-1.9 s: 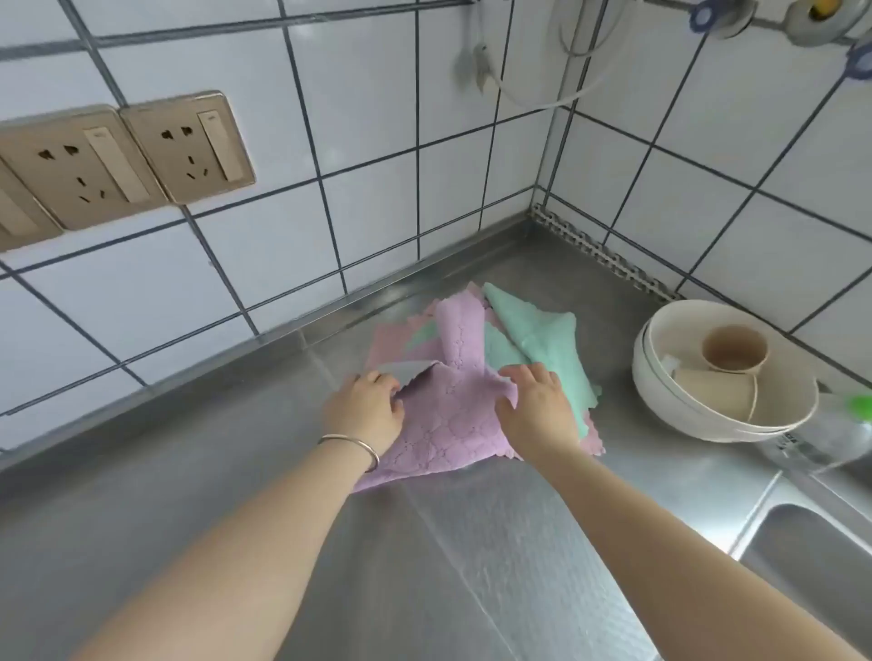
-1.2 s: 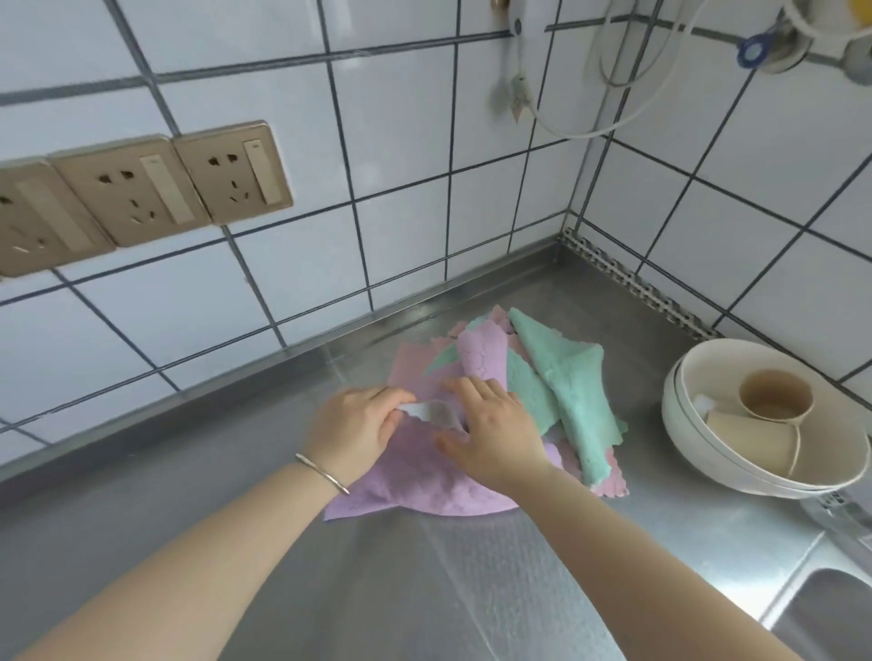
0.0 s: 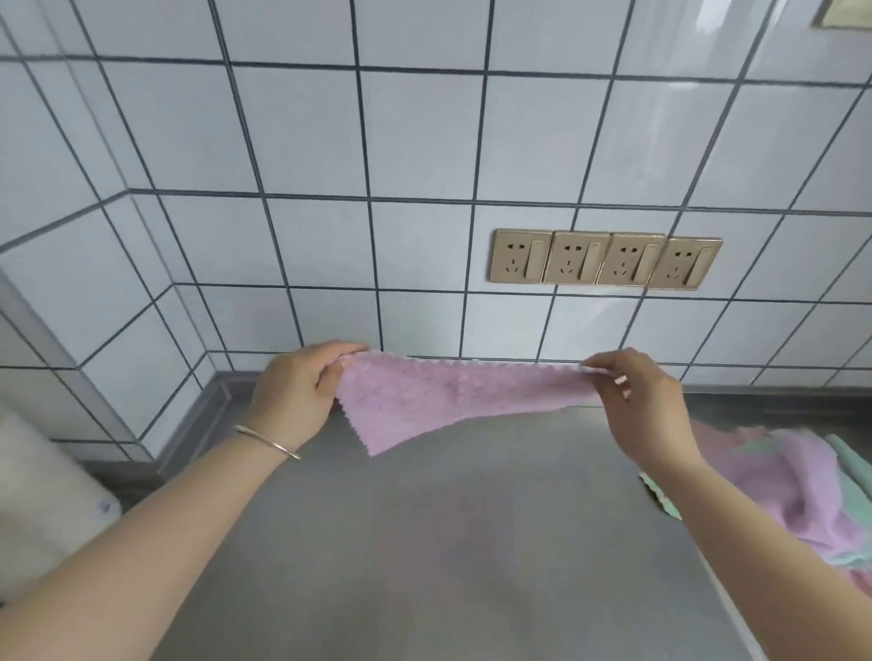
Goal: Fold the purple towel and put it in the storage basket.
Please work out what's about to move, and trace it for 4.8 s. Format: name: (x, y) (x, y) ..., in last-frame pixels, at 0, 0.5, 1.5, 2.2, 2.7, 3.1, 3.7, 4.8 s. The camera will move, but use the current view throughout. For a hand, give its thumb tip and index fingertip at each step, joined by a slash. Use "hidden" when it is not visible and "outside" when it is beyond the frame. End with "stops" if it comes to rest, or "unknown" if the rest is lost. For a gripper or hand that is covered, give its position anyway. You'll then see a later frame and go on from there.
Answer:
purple and grey towel: (463, 391) (483, 556) (485, 560) outside (498, 617) (496, 614) stops
left hand: (338, 358)/(362, 345) (402, 643)/(421, 644) (380, 643)/(392, 639) outside (389, 562)/(386, 575) (388, 551)/(380, 561) (391, 546)/(383, 552) (538, 634)/(516, 572)
right hand: (600, 376)/(584, 368) (596, 628)/(580, 628) outside/(598, 649) outside (596, 575)/(600, 588) (587, 562)/(589, 575) (586, 560)/(589, 569) (594, 611)/(600, 610)

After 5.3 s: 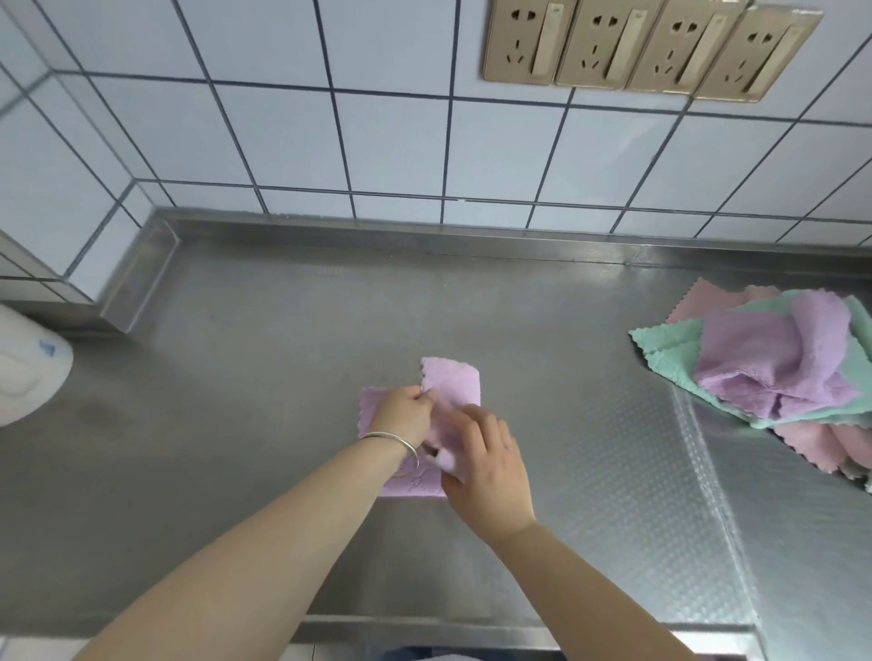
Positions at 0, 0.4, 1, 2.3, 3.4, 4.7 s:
purple and grey towel: (433, 425) (410, 441) (405, 439) (418, 443) (468, 454) hidden
left hand: (431, 393)/(435, 416) (372, 419)/(367, 441) (364, 415)/(356, 412) (431, 458)/(411, 419) (449, 417)/(433, 424) unknown
right hand: (451, 463)/(447, 416) (464, 528)/(443, 453) (446, 477)/(426, 423) (435, 443)/(440, 394) (512, 443)/(511, 467) unknown

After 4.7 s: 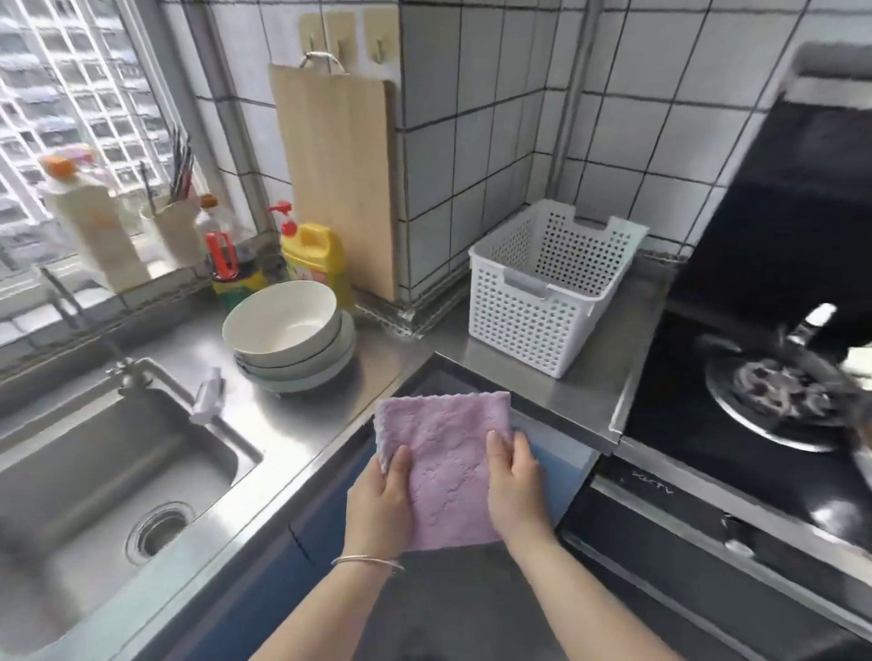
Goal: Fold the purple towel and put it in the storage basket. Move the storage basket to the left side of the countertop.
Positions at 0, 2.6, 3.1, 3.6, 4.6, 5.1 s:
purple and grey towel: (447, 467) (574, 253) (567, 259) (567, 259) (521, 293) (374, 378)
white perforated storage basket: (552, 286) (552, 286) (562, 276) (567, 275) (493, 307) (324, 423)
left hand: (403, 442)/(416, 470) (553, 246)/(559, 238) (491, 230)/(478, 230) (525, 265)/(535, 272) (370, 277)/(392, 284) (69, 448)/(122, 455)
right hand: (492, 428)/(487, 438) (577, 241)/(577, 244) (591, 208)/(589, 193) (594, 221)/(598, 206) (566, 234)/(584, 241) (432, 297)/(449, 308)

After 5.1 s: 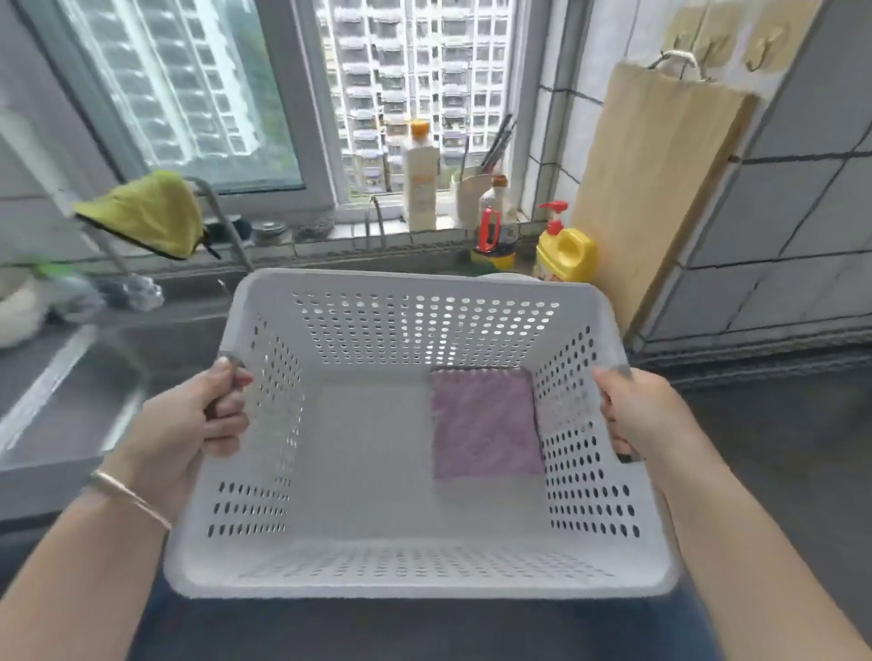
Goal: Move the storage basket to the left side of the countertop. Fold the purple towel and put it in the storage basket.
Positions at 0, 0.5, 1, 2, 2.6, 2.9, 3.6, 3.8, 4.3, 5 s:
purple and grey towel: (485, 423) outside outside hidden hidden hidden hidden hidden hidden hidden
white perforated storage basket: (422, 433) outside outside hidden outside outside hidden hidden hidden hidden
left hand: (232, 356)/(253, 381) outside unknown
right hand: (598, 370)/(608, 397) (85, 481)/(101, 512) outside unknown

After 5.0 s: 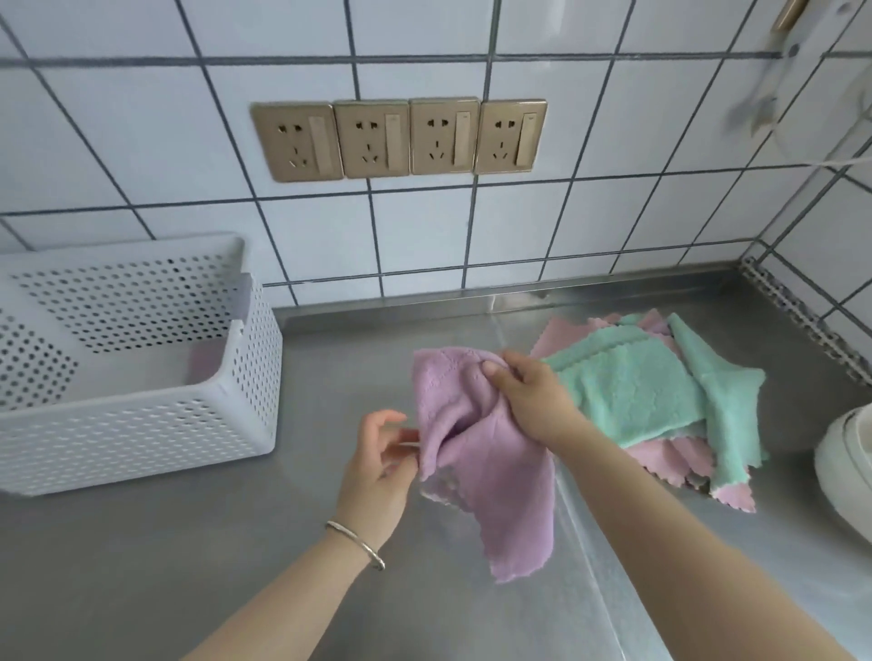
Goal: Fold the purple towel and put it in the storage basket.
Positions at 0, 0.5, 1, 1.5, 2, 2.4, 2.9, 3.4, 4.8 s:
purple and grey towel: (488, 450) (436, 528) (365, 506) (337, 449) (385, 327) (417, 478) (419, 530) (417, 538) (409, 487)
left hand: (422, 456)/(412, 423) (327, 471)/(341, 464) (346, 401)/(316, 414) (264, 334)/(257, 345) (205, 313)/(226, 301) (312, 591)/(316, 614) (291, 471)/(296, 486) (294, 447)/(309, 459) (301, 584)/(319, 582)
right hand: (484, 364)/(498, 390) (390, 432)/(382, 443) (312, 481)/(344, 438) (461, 414)/(447, 396) (484, 304)/(491, 314) (501, 571)/(493, 559) (491, 458)/(488, 463) (508, 442)/(509, 456) (525, 570)/(517, 561)

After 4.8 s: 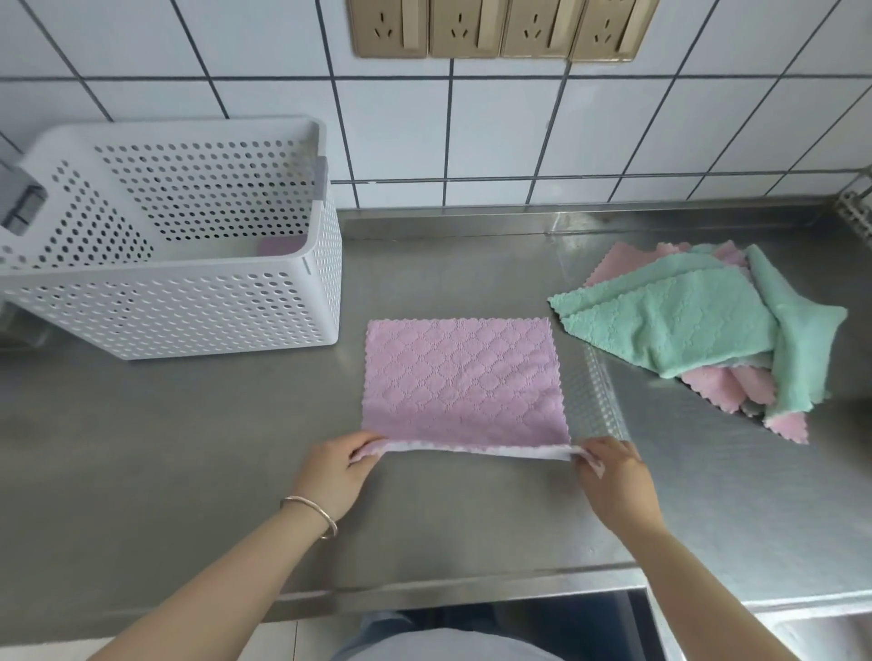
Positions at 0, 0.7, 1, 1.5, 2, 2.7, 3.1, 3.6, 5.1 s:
purple and grey towel: (465, 393) (463, 469) (460, 451) (460, 446) (463, 445) (456, 450) (422, 441) (404, 448) (401, 452)
left hand: (381, 447)/(397, 448) (361, 470)/(356, 488) (359, 416)/(358, 409) (362, 404)/(355, 401) (386, 435)/(371, 409) (452, 481)/(443, 422) (466, 393)/(449, 431) (366, 421)/(360, 447) (349, 451)/(340, 444)
right hand: (582, 467)/(575, 458) (566, 468)/(562, 472) (556, 413)/(555, 417) (554, 408)/(556, 407) (562, 420)/(576, 430) (548, 460)/(558, 443) (458, 455)/(448, 445) (450, 526)/(437, 427) (448, 430)/(459, 396)

